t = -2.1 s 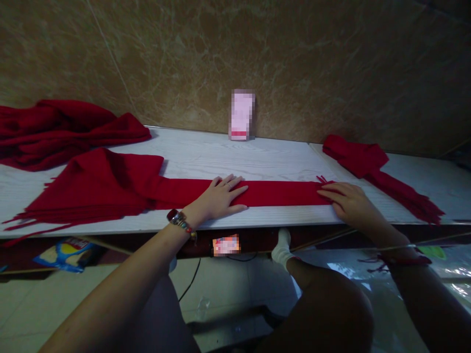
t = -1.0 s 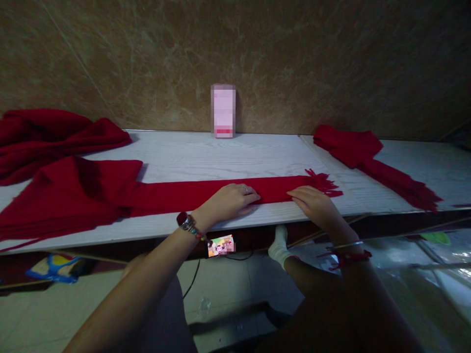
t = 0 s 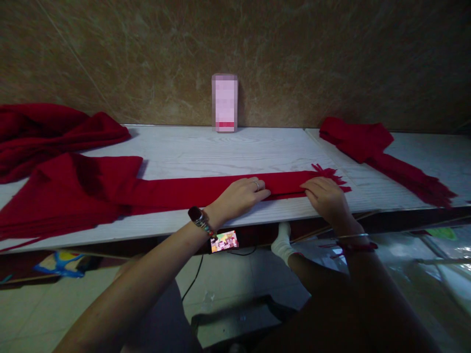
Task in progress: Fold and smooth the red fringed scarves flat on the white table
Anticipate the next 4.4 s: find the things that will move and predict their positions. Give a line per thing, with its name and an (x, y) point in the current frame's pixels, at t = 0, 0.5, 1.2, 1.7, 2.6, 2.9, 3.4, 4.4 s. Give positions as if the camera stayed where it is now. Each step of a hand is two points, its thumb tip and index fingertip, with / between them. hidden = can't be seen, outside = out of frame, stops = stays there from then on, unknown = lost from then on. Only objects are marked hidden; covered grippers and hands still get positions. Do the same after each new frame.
left hand: (263, 196)/(265, 194) (262, 196)/(266, 198) (261, 204)/(270, 201) (280, 197)/(292, 193) (283, 197)/(292, 192) stops
right hand: (306, 188)/(297, 191) (315, 185)/(307, 192) (316, 193)/(303, 195) (332, 195)/(321, 197) (337, 176)/(330, 172) (324, 180)/(318, 182) (312, 183)/(306, 181) (324, 175)/(319, 170)

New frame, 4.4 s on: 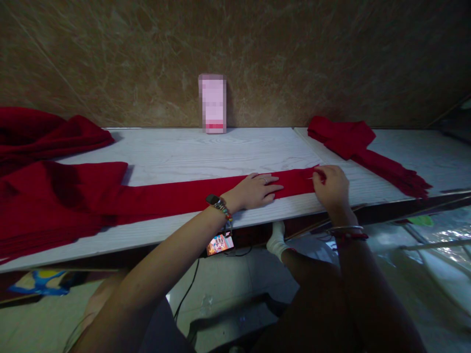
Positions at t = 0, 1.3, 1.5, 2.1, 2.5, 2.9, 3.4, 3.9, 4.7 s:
left hand: (275, 196)/(281, 188) (232, 212)/(234, 191) (224, 216)/(226, 194) (213, 208)/(216, 193) (217, 207)/(220, 194) (216, 207)/(220, 190) (209, 208)/(219, 196) (218, 199)/(222, 183) (223, 199)/(224, 185)
right hand: (313, 173)/(309, 168) (291, 176)/(283, 170) (286, 174)/(279, 165) (247, 201)/(236, 193) (262, 196)/(250, 195) (263, 197)/(252, 196) (262, 200)/(253, 201) (234, 189)/(230, 176) (286, 174)/(284, 163)

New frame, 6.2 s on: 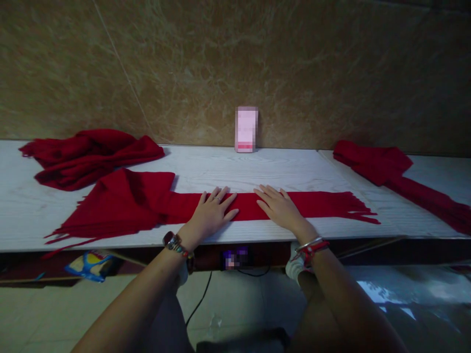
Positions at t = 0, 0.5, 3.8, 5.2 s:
right hand: (259, 202)/(253, 191) (273, 197)/(266, 187) (227, 213)/(216, 207) (250, 212)/(236, 206)

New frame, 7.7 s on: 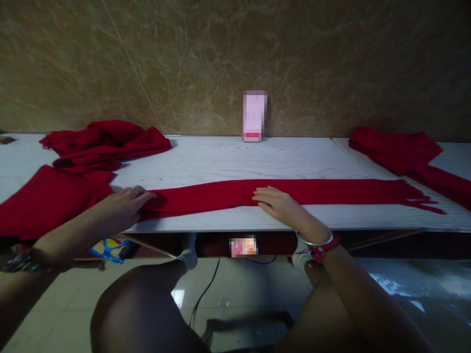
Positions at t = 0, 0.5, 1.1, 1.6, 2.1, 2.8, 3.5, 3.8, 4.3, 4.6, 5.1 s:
left hand: (140, 202)/(156, 196) (234, 202)/(239, 189) (216, 207)/(234, 195) (247, 201)/(248, 187) (249, 196)/(248, 185) (282, 197)/(280, 184) (258, 202)/(252, 186) (240, 205)/(235, 188) (217, 207)/(207, 188) (223, 202)/(215, 185) (210, 205)/(203, 189)
right hand: (259, 201)/(249, 201) (270, 206)/(258, 195) (269, 203)/(263, 189) (271, 197)/(264, 184) (345, 189)/(339, 180) unknown

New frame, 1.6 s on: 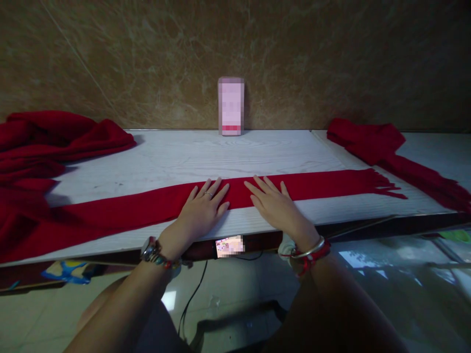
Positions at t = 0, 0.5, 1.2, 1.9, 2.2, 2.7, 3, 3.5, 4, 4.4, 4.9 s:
left hand: (226, 202)/(227, 186) (227, 196)/(228, 184) (263, 195)/(261, 181) (238, 203)/(231, 185) (218, 208)/(213, 188) (192, 213)/(180, 191) (199, 206)/(189, 187) (183, 210)/(176, 192) (197, 201)/(191, 184) (206, 199)/(201, 183) (187, 201)/(181, 185)
right hand: (252, 196)/(244, 183) (324, 182)/(319, 174) unknown

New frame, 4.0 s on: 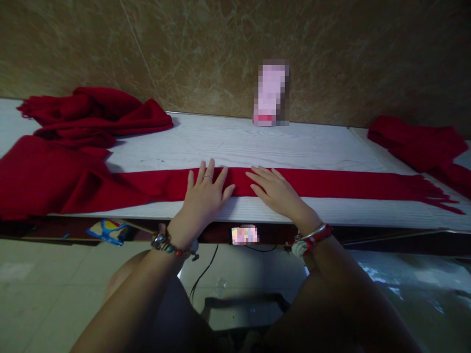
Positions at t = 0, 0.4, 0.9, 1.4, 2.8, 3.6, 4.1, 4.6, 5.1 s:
red fringed scarf: (203, 183) (203, 182) (203, 182) (204, 183) (210, 181) (213, 182) (212, 180) (214, 181) (216, 182)
left hand: (231, 185)/(224, 169) (238, 184)/(232, 169) (220, 184)/(214, 169) (207, 180)/(201, 167) (298, 183)/(297, 170) (349, 177)/(342, 173) (338, 179)/(330, 174) (344, 167)/(342, 160) (352, 149)/(369, 132)
right hand: (252, 185)/(242, 173) (256, 183)/(248, 172) (256, 184)/(249, 172) (255, 182)/(247, 169) (360, 189)/(348, 183) (367, 197)/(346, 191) (360, 194)/(337, 188) (368, 186)/(350, 180) (384, 179)/(374, 164)

